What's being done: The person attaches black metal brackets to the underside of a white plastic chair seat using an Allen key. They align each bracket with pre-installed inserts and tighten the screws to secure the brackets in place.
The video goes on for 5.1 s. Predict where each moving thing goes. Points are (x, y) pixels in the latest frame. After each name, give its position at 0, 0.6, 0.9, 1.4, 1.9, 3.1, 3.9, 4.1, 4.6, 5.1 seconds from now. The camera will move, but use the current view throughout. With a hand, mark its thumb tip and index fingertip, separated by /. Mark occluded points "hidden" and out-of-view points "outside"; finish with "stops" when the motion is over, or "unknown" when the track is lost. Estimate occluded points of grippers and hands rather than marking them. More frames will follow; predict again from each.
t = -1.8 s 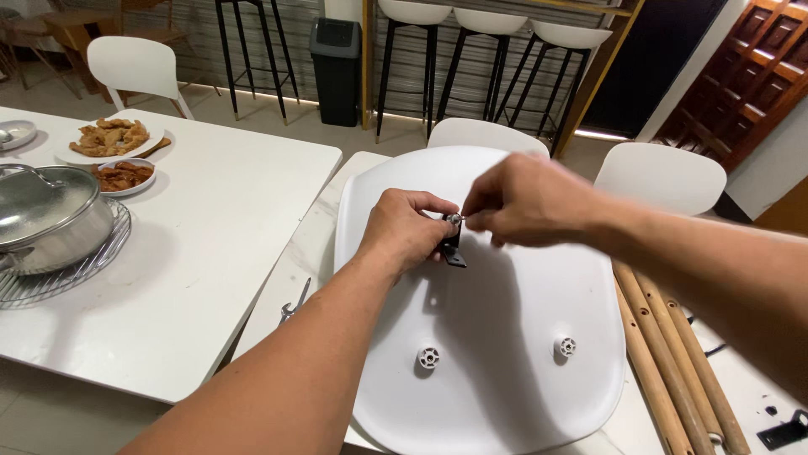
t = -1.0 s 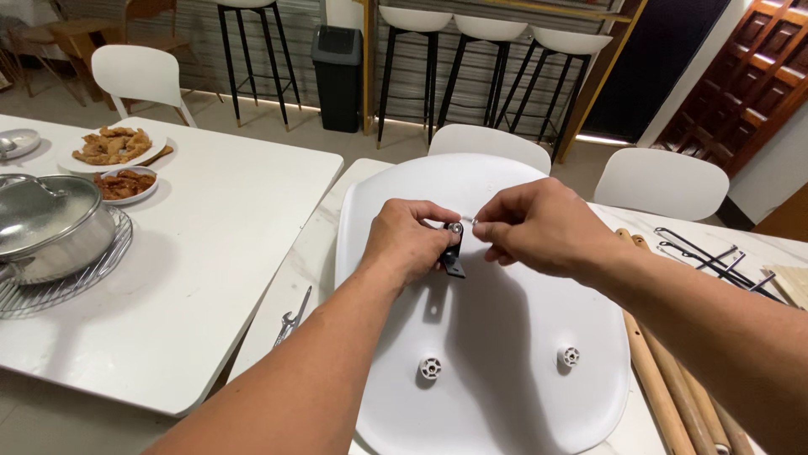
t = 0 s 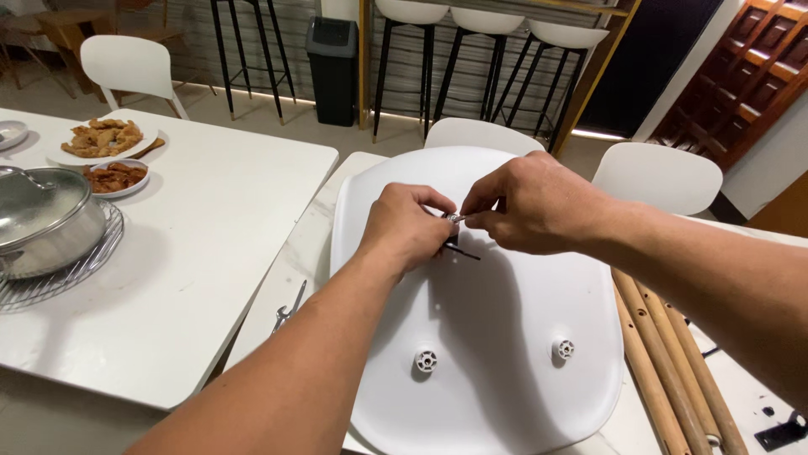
silver Allen key: (460, 217) (461, 220) (459, 217) (489, 211) (463, 223) (461, 220) (468, 225) (466, 223) (470, 220) (462, 218)
left hand: (453, 230)/(452, 217) (445, 227)/(452, 219) (442, 220)/(448, 217) (442, 223)/(452, 218) (441, 221)/(448, 221) (445, 241)/(436, 239) (437, 239)/(442, 240) (440, 237)/(438, 238) (445, 233)/(447, 238) (432, 227)/(438, 224)
right hand: (471, 224)/(462, 215) (472, 227)/(468, 222) (470, 224)/(468, 218) (468, 222)/(473, 234) (468, 230)/(470, 231) (452, 226)/(458, 219) (451, 227)/(458, 221) (449, 222)/(461, 222) (454, 224)/(471, 224) (467, 224)/(459, 213)

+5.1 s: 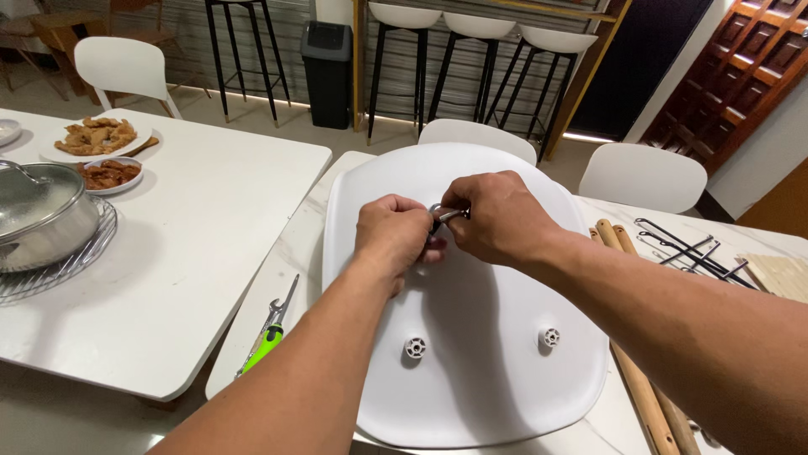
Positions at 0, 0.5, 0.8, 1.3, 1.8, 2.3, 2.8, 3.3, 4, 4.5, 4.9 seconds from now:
black metal bracket with screw: (433, 227) (433, 230) (434, 228) (432, 237) (432, 234) (429, 232) (429, 230) (431, 229) (430, 232) (432, 233) (431, 264)
silver Allen key: (452, 214) (454, 223) (455, 212) (445, 220) (445, 214) (447, 210) (448, 208) (445, 209) (452, 212) (452, 217) (455, 231)
left hand: (423, 223)/(429, 220) (420, 224)/(429, 223) (427, 220)/(429, 222) (429, 219)/(427, 223) (423, 220)/(426, 225) (424, 214)/(425, 221) (424, 215)/(426, 220) (423, 219)/(427, 223) (425, 214)/(431, 219) (425, 216)/(430, 219) (434, 241)/(434, 243)
right hand: (457, 219)/(449, 209) (456, 231)/(458, 219) (451, 218)/(450, 215) (446, 221)/(441, 211) (447, 217)/(444, 212) (445, 218)/(451, 216) (444, 217)/(453, 216) (447, 217)/(448, 213) (441, 219)/(454, 219) (452, 220)/(443, 210) (446, 238)/(452, 233)

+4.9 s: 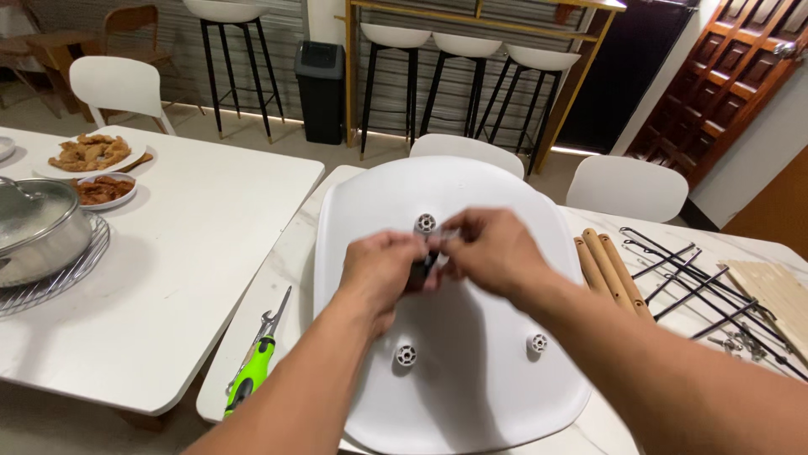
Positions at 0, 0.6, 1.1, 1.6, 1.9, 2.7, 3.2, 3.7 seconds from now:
black metal bracket with screw: (422, 268) (396, 393) (405, 384) stops
silver Allen key: (444, 235) (423, 353) (432, 357) (431, 346) (428, 344) (409, 342) (425, 338) (419, 345)
left hand: (424, 245)/(424, 247) (399, 363)/(397, 364) (405, 365)/(403, 366) (406, 360)/(405, 367) (401, 353)/(402, 362) (398, 353)/(396, 357) stops
right hand: (435, 242)/(441, 237) (412, 359)/(410, 358) (425, 361)/(422, 356) (419, 351)/(420, 353) (413, 351)/(423, 361) (412, 348)/(413, 344) (415, 347)/(416, 346) (411, 350)/(420, 360)

